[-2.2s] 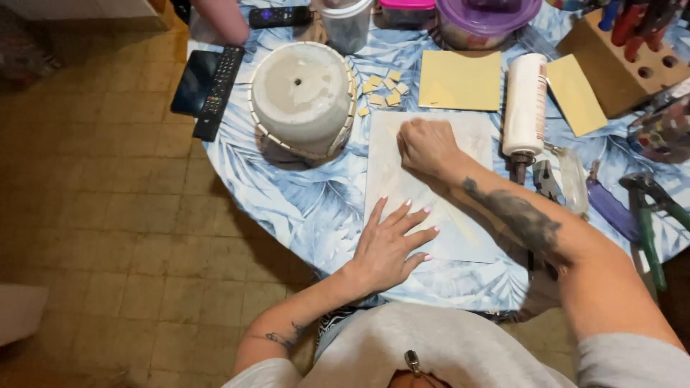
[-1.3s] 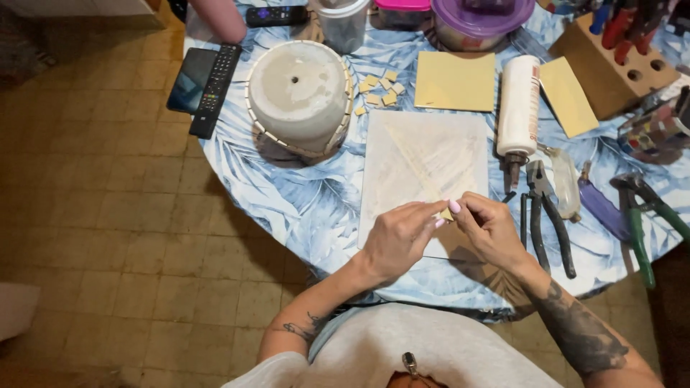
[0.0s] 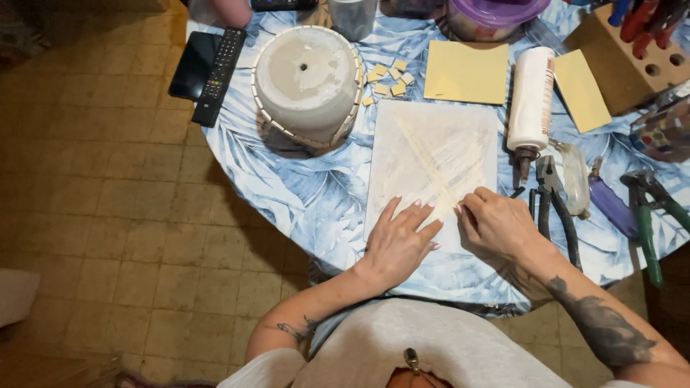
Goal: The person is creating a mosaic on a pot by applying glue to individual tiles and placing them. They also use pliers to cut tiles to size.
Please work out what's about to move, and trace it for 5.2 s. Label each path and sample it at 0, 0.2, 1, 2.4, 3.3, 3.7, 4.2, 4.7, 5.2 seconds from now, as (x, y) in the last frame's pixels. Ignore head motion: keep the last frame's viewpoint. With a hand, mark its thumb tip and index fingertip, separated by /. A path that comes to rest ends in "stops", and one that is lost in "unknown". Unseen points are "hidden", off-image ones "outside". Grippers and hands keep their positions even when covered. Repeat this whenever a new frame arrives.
left hand: (437, 245)/(440, 225) (435, 246)/(440, 225) (435, 246)/(440, 224) (436, 247)/(442, 226) (437, 248)/(441, 227) (462, 229)/(455, 189) (471, 224)/(472, 193) (464, 222)/(472, 205) (438, 249)/(443, 224)
right hand: (460, 210)/(470, 213) (459, 207)/(465, 210) (442, 190)/(454, 185) (412, 143)/(420, 146) (442, 195)/(452, 197) (479, 200)/(479, 222) (479, 200)/(485, 231) (474, 208)/(469, 228) (462, 211)/(470, 216)

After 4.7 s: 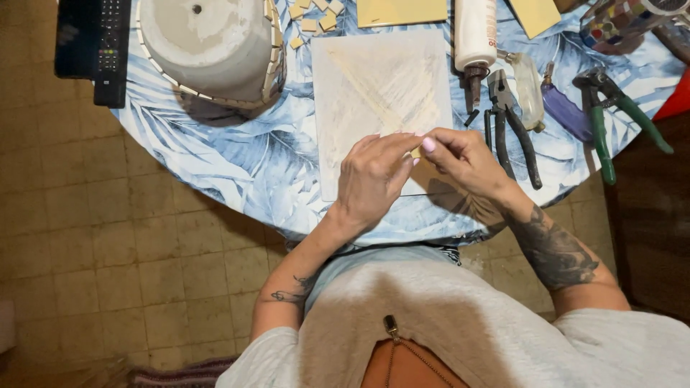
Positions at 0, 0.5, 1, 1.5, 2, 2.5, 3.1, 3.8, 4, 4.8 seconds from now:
left hand: (416, 159)/(421, 138) (398, 192)/(399, 166) (397, 192)/(398, 165) (399, 193)/(399, 168) (427, 188)/(406, 147) (411, 159)/(413, 141) (398, 188)/(399, 163) (398, 190)/(399, 165) (423, 181)/(404, 144) (405, 181)/(404, 154)
right hand: (424, 142)/(424, 164) (418, 147)/(426, 151) (408, 148)/(420, 149) (346, 73)/(355, 72) (424, 141)/(425, 160) (427, 139)/(421, 163) (435, 167)/(443, 164) (432, 178)/(440, 173) (423, 146)/(422, 164) (426, 155)/(432, 160)

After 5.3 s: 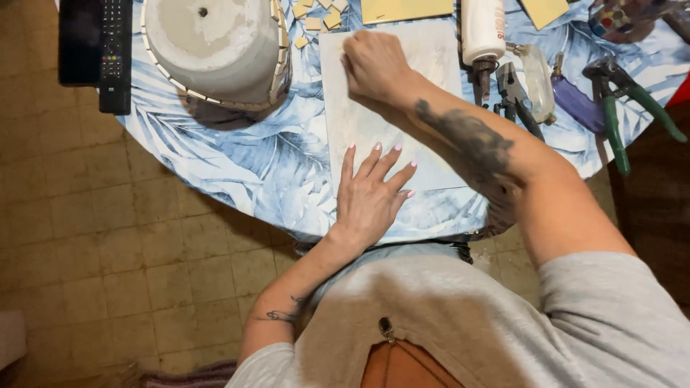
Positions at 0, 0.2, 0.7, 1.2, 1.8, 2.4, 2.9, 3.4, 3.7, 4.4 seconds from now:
left hand: (409, 191)/(413, 167) (416, 195)/(413, 168) (435, 209)/(419, 165) (431, 219)/(413, 168) (431, 219)/(413, 165) (431, 221)/(413, 165) (432, 222)/(413, 165) (431, 219)/(414, 164) (431, 223)/(414, 165) (430, 225)/(414, 166)
right hand: (346, 52)/(358, 64) (390, 117)/(402, 117) (360, 64)/(368, 67) (421, 137)/(432, 136) (444, 159)/(453, 161) (449, 160)/(454, 164) (383, 95)/(395, 97) (356, 60)/(363, 63) (435, 153)/(442, 156) (441, 164)/(449, 166)

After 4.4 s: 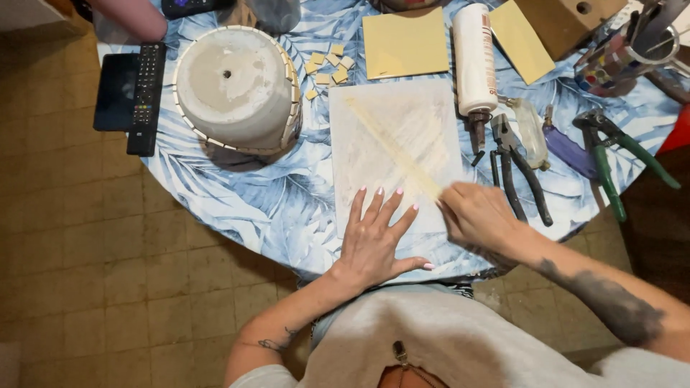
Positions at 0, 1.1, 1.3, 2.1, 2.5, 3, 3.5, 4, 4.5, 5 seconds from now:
small yellow mosaic tile: hidden hidden hidden hidden (429, 177) (425, 181) (424, 192) (424, 186) (421, 187) (432, 190)
left hand: (434, 266)/(417, 209) (433, 267)/(417, 212) (433, 268)/(414, 211) (434, 260)/(416, 209) (433, 201)/(422, 162) (429, 195)/(423, 170) (429, 201)/(430, 182) (426, 199)/(429, 175) (422, 199)/(426, 173) (428, 205)/(431, 180)
right hand: (444, 206)/(451, 208) (350, 105)/(362, 107) (411, 176)/(422, 179) (457, 211)/(467, 217) (432, 169)/(436, 194) (431, 179)/(433, 206) (427, 178)/(427, 203) (444, 171)/(426, 202) (452, 174)/(422, 201) (437, 179)/(436, 206)

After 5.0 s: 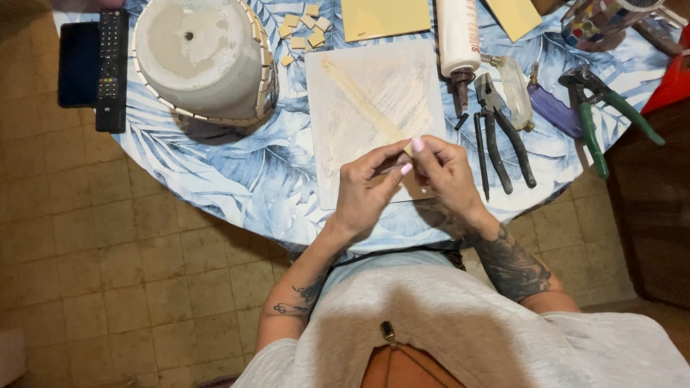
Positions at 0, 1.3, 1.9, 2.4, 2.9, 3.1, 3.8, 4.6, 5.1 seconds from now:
small yellow mosaic tile: (410, 151) hidden hidden (411, 141) (405, 145) (406, 147) (405, 160) (394, 157) (394, 151)
white glue bottle with brown nozzle: (458, 38) (458, 38) (458, 38) (458, 38) (458, 38) (458, 38) (458, 38) (454, 47) (480, 46)
left hand: (406, 166)/(408, 140) (397, 182)/(398, 157) (397, 183)/(398, 158) (411, 160)/(403, 128) (410, 163)/(403, 135) (413, 164)/(406, 136) (403, 168)/(400, 153) (402, 169)/(398, 152) (399, 163)/(393, 139)
right hand: (415, 139)/(415, 168) (421, 144)/(431, 150) (438, 169)/(448, 165) (412, 131)/(417, 160) (428, 137)/(412, 164) (430, 142)/(412, 167) (405, 168)/(407, 160) (448, 32)/(488, 7) (514, 10)/(503, 15)

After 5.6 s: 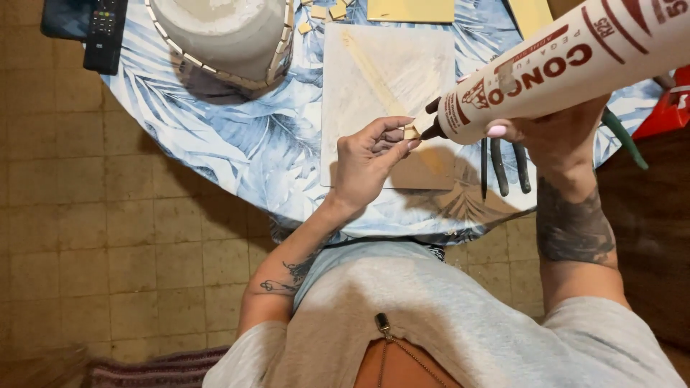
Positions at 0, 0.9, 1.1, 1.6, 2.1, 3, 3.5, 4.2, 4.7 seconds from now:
small yellow mosaic tile: (411, 133) (416, 132) (415, 132) (416, 135) (417, 134) (415, 136) (415, 133) (417, 103) (420, 76)
white glue bottle with brown nozzle: (566, 67) (560, 73) (557, 72) (549, 74) (552, 66) (547, 69) (527, 43) outside outside
left hand: (414, 146)/(410, 120) (422, 144)/(416, 120) (421, 145)/(415, 121) (421, 145)/(417, 123) (421, 144)/(415, 123) (421, 145)/(416, 125) (420, 145)/(414, 127) (401, 122)/(402, 128) (356, 169)/(365, 145)
right hand: (484, 135)/(596, 50) (466, 136)/(522, 58) (467, 137)/(549, 62) (461, 140)/(523, 69) (471, 118)/(582, 52) (471, 116)/(586, 66) unknown

